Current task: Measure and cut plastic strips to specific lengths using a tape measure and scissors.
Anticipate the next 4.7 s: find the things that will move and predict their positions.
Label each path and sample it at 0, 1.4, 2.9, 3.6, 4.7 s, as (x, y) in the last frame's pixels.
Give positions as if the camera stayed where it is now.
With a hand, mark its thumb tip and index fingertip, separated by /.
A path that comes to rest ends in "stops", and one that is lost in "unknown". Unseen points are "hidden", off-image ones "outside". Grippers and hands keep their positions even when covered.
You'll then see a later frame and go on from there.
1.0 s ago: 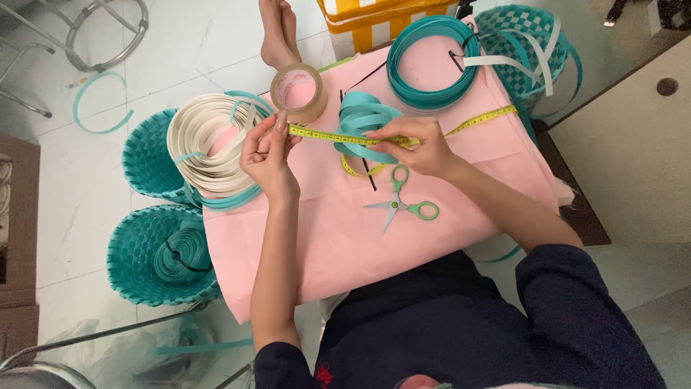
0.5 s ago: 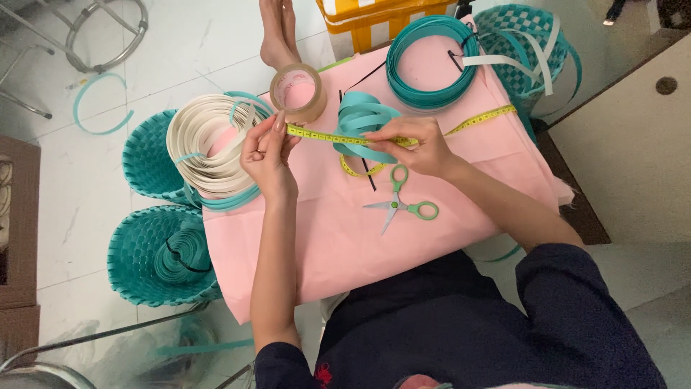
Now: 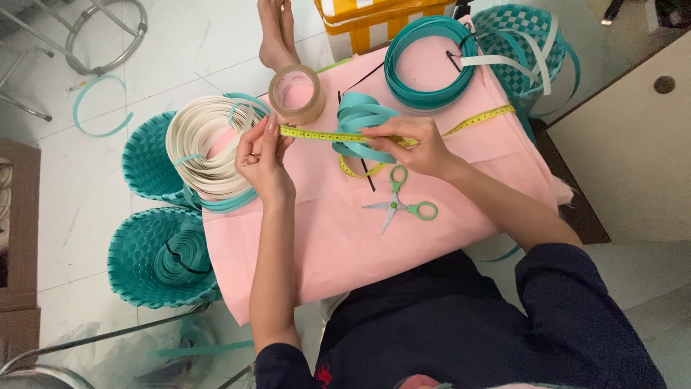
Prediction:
left hand: (271, 126)/(267, 121) (308, 129)/(295, 110) (318, 142)/(316, 145) (315, 139)/(315, 145) (317, 137)/(321, 134)
right hand: (368, 139)/(363, 134) (370, 142)/(372, 143) (378, 132)/(377, 130) stops

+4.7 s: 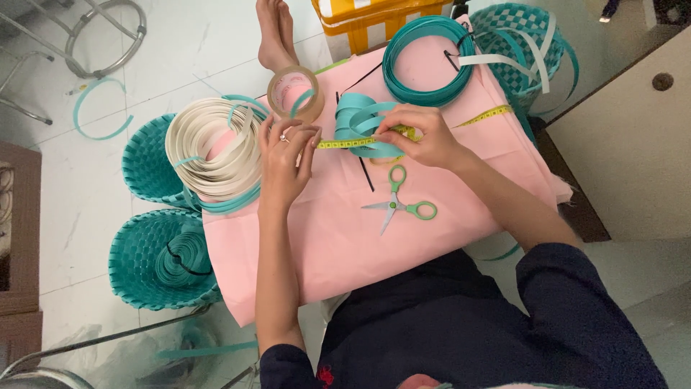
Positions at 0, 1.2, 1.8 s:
yellow tape measure: (365, 142) (374, 146) (375, 154)
left hand: (315, 137)/(319, 134) (348, 153)/(350, 154) (338, 153)/(345, 154)
right hand: (375, 133)/(376, 134) (375, 146)/(374, 140) (383, 156)/(384, 149)

